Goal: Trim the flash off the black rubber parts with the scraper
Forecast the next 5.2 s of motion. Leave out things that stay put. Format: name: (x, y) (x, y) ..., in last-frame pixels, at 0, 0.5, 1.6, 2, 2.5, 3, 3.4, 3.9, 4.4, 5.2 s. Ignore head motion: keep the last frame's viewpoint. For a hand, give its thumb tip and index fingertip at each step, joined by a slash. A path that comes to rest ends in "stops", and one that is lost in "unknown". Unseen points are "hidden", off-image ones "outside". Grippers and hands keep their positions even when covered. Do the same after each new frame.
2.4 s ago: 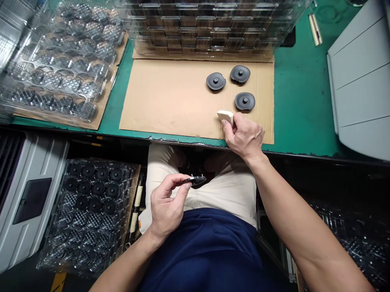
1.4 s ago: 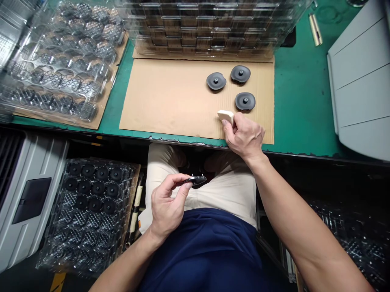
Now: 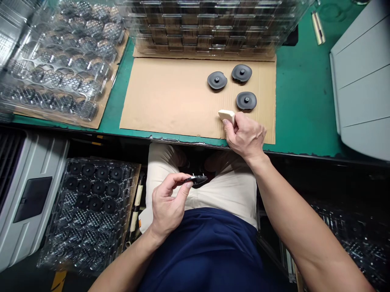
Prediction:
black rubber disc: (196, 179) (196, 179) (185, 175) (197, 190) (182, 191) (152, 189) (137, 182) (121, 179) (125, 189) (105, 161)
left hand: (189, 182)/(190, 178) (190, 182)/(190, 178) (185, 174)/(179, 167) (205, 193)/(202, 179) (182, 182)/(184, 182) (155, 188)/(155, 179) (116, 174)/(135, 169) (110, 181)/(115, 170) (118, 207)/(109, 202) (94, 168)/(87, 163)

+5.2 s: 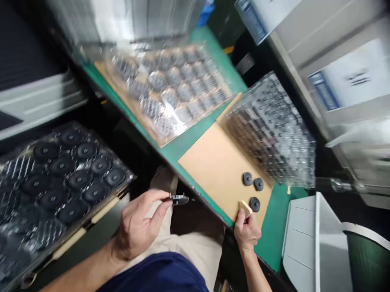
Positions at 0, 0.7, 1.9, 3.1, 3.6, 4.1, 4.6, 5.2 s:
black rubber disc: (177, 200) (207, 164) (287, 139) (295, 144) stops
black rubber disc: (247, 178) (247, 178) (247, 178) hidden (282, 224) (271, 238) (261, 254) (297, 276)
cream-colored scraper: (245, 208) (247, 203) (251, 208) hidden (305, 258) (276, 237) (255, 223) (300, 242)
left hand: (166, 201)/(167, 196) (215, 159)/(213, 157) (308, 140)/(300, 131) unknown
right hand: (241, 209)/(241, 213) (251, 208)/(243, 208) (253, 214)/(249, 210) unknown

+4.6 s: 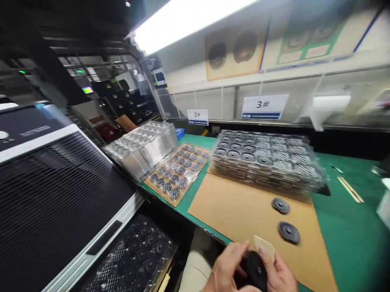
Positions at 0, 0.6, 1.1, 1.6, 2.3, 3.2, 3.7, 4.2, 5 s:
black rubber disc: (256, 269) (260, 264) (244, 246) (248, 259) (248, 256) (244, 247) (246, 252) (251, 260) (239, 240)
cream-colored scraper: (264, 247) (268, 237) (261, 258) (268, 274) (273, 272) (264, 258) (261, 258) (257, 251) (254, 250)
left hand: outside/(255, 245) (262, 283)/(256, 240) (242, 250)/(238, 225) (240, 240)/(248, 241) (242, 240)/(252, 241) (236, 227)/(242, 227) (239, 234)/(246, 234) (242, 239)/(253, 245) (233, 234)/(232, 219)
right hand: (261, 248)/(255, 245) (266, 235)/(259, 239) (266, 261)/(267, 274) (272, 276)/outside (275, 272)/(283, 291) (265, 268)/(272, 281) (268, 266)/(271, 278) (266, 264)/(264, 267) (258, 250)/(267, 267)

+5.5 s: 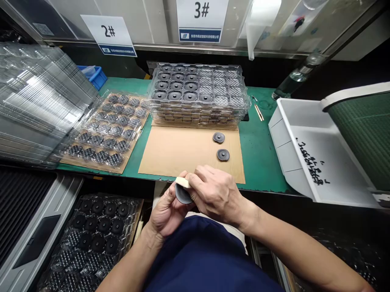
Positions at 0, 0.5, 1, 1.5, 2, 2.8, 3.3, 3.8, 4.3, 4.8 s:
black rubber disc: (184, 192) (182, 205) (170, 187) (171, 192) (173, 184) (161, 188) (168, 191) (173, 214) (163, 185) (175, 192)
cream-colored scraper: (183, 182) (177, 197) (184, 181) (184, 192) (181, 193) (177, 189) (182, 187) (167, 205) (171, 193) (184, 158)
left hand: (176, 185)/(184, 177) (175, 183)/(190, 184) (160, 191)/(164, 171) (161, 183)/(171, 175) (168, 194)/(165, 170) (154, 198)/(152, 174) (155, 195)/(161, 175) (166, 189)/(180, 190) (166, 200)/(151, 174) (165, 193)/(171, 173)
right hand: (189, 186)/(190, 185) (188, 195)/(187, 194) (187, 190)/(194, 196) (187, 194)/(194, 198) (180, 192)/(189, 198) (181, 195)/(192, 202) (185, 194)/(195, 200) (179, 200)/(177, 199) (175, 199)/(185, 205) (187, 163)/(192, 167)

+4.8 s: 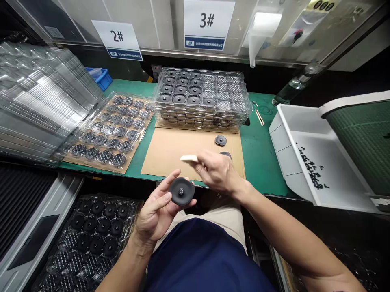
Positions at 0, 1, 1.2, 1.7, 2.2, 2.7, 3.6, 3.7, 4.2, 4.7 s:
black rubber disc: (182, 191) (197, 184) (196, 192) (194, 193) (197, 191) (191, 188) (167, 159) stops
cream-colored scraper: (190, 159) (203, 164) stops
left hand: (172, 191)/(177, 173) (204, 186)/(193, 169) (208, 192)/(201, 179) (195, 184)/(193, 180) (188, 201)/(197, 201) (186, 196)/(185, 189) (163, 153)/(166, 152) stops
right hand: (193, 164)/(197, 168) (204, 166)/(204, 166) (204, 166)/(205, 166) (204, 165)/(207, 167) stops

